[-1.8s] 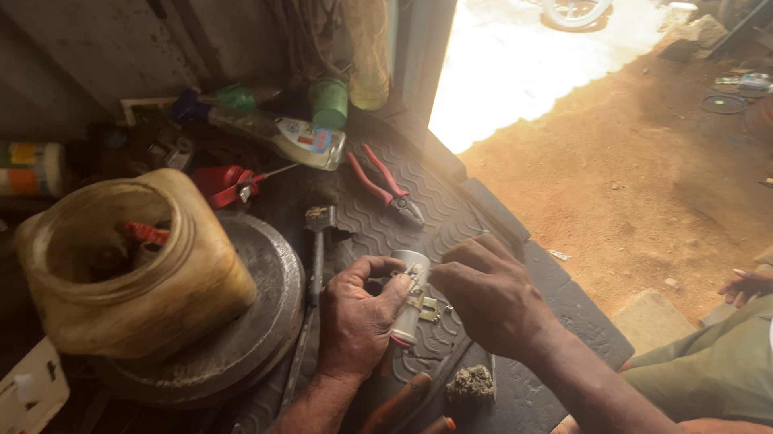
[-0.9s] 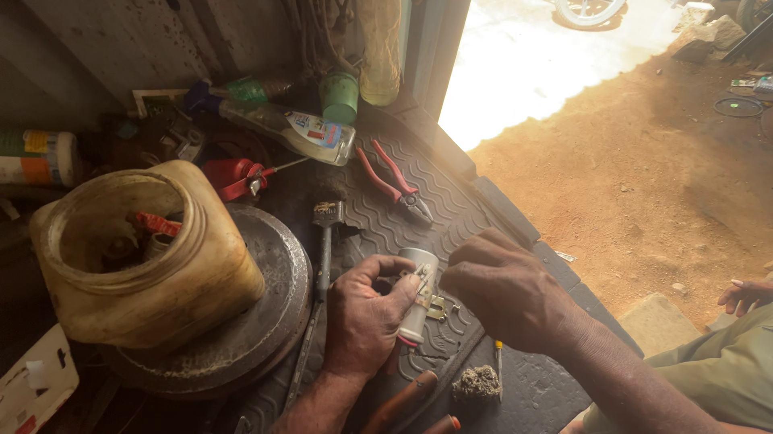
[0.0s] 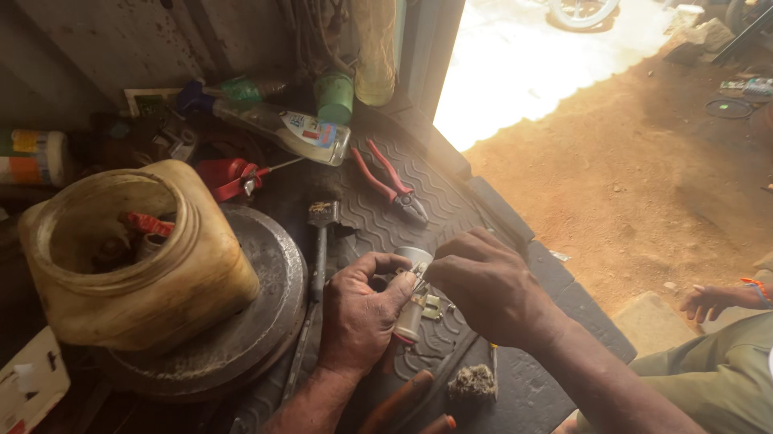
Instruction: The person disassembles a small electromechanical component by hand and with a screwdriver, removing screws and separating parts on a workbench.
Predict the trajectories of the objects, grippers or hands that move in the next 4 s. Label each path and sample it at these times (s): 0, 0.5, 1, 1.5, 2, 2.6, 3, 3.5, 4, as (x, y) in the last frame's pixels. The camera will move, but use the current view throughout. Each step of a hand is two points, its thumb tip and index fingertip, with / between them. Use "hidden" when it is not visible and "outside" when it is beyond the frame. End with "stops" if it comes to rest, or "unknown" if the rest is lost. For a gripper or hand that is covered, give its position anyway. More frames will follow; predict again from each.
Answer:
small white ceramic resistor block with metal terminals: (414, 275) (415, 276) (410, 282) (396, 314) (386, 301) (387, 279) (400, 271) stops
small strip of sandpaper: hidden hidden hidden (523, 331) (517, 326) (438, 280) (446, 269) (430, 279) (434, 276)
left hand: (414, 278)/(412, 269) (410, 275)/(408, 266) (412, 279)/(407, 270) (368, 301)/(380, 294) (363, 297)/(365, 279) (348, 241)/(374, 241) (360, 222)/(393, 238) (374, 210)/(380, 199) (339, 217)/(374, 210)
right hand: (443, 281)/(439, 277) (443, 278)/(441, 282) (505, 315)/(503, 308) (535, 335)/(525, 320) (526, 340)/(507, 311) (454, 296)/(443, 275) (455, 288)/(452, 280) (447, 289)/(443, 280) (447, 280)/(442, 268)

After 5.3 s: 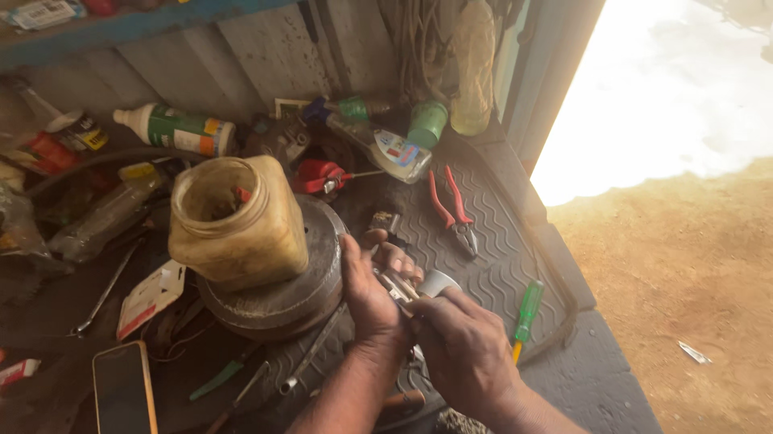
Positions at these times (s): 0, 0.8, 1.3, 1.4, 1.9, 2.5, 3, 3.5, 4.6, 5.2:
small white ceramic resistor block with metal terminals: (397, 289) (391, 287) (383, 281) (385, 280) (384, 281) (385, 280) (387, 280) (387, 279) (392, 280) (405, 282)
small strip of sandpaper: (412, 307) hidden hidden hidden hidden (385, 307) hidden hidden (424, 295) (422, 306)
left hand: (340, 232)/(382, 232) (334, 228)/(378, 229) (333, 224)/(378, 224) (332, 223)/(377, 225) (337, 223)/(379, 225) (336, 223)/(380, 225) (337, 223)/(380, 226) (337, 223)/(381, 226) (342, 220)/(389, 222) (394, 240)/(418, 228)
right hand: (418, 319)/(411, 304) (415, 306)/(410, 296) (392, 315)/(385, 305) (407, 313)/(402, 305) (397, 319)/(387, 306) (399, 325)/(391, 309) (406, 323)/(397, 305) (404, 321)/(398, 306) (431, 313)/(435, 307) (422, 315)/(422, 311)

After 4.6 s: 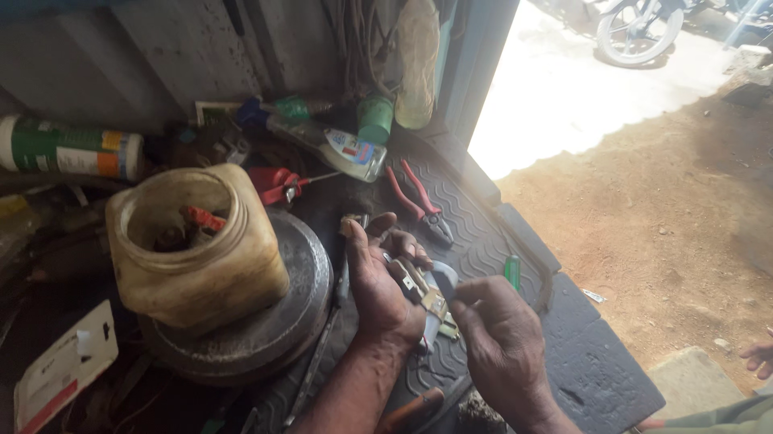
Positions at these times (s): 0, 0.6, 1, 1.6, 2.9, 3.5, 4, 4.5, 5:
small white ceramic resistor block with metal terminals: (408, 282) (429, 280) (412, 288) (402, 280) (399, 285) (401, 284) (399, 292) (404, 298) (409, 293)
small strip of sandpaper: (444, 289) (444, 301) (437, 308) (411, 286) (410, 284) (413, 284) (419, 301) (420, 289) (426, 277)
left hand: (341, 228)/(390, 221) (414, 238)/(425, 222) (392, 248)/(411, 265) (366, 232)/(406, 261) (362, 241)/(395, 267) (360, 240)/(395, 265) (358, 241)/(393, 270) (356, 247)/(390, 267) (365, 252)/(387, 255)
right hand: (458, 306)/(458, 299) (450, 310)/(444, 306) (443, 317)/(435, 315) (421, 307)/(419, 270) (423, 301)/(422, 292) (426, 302)/(426, 292) (433, 304)/(425, 297) (427, 294)/(430, 285) (435, 289)/(434, 282)

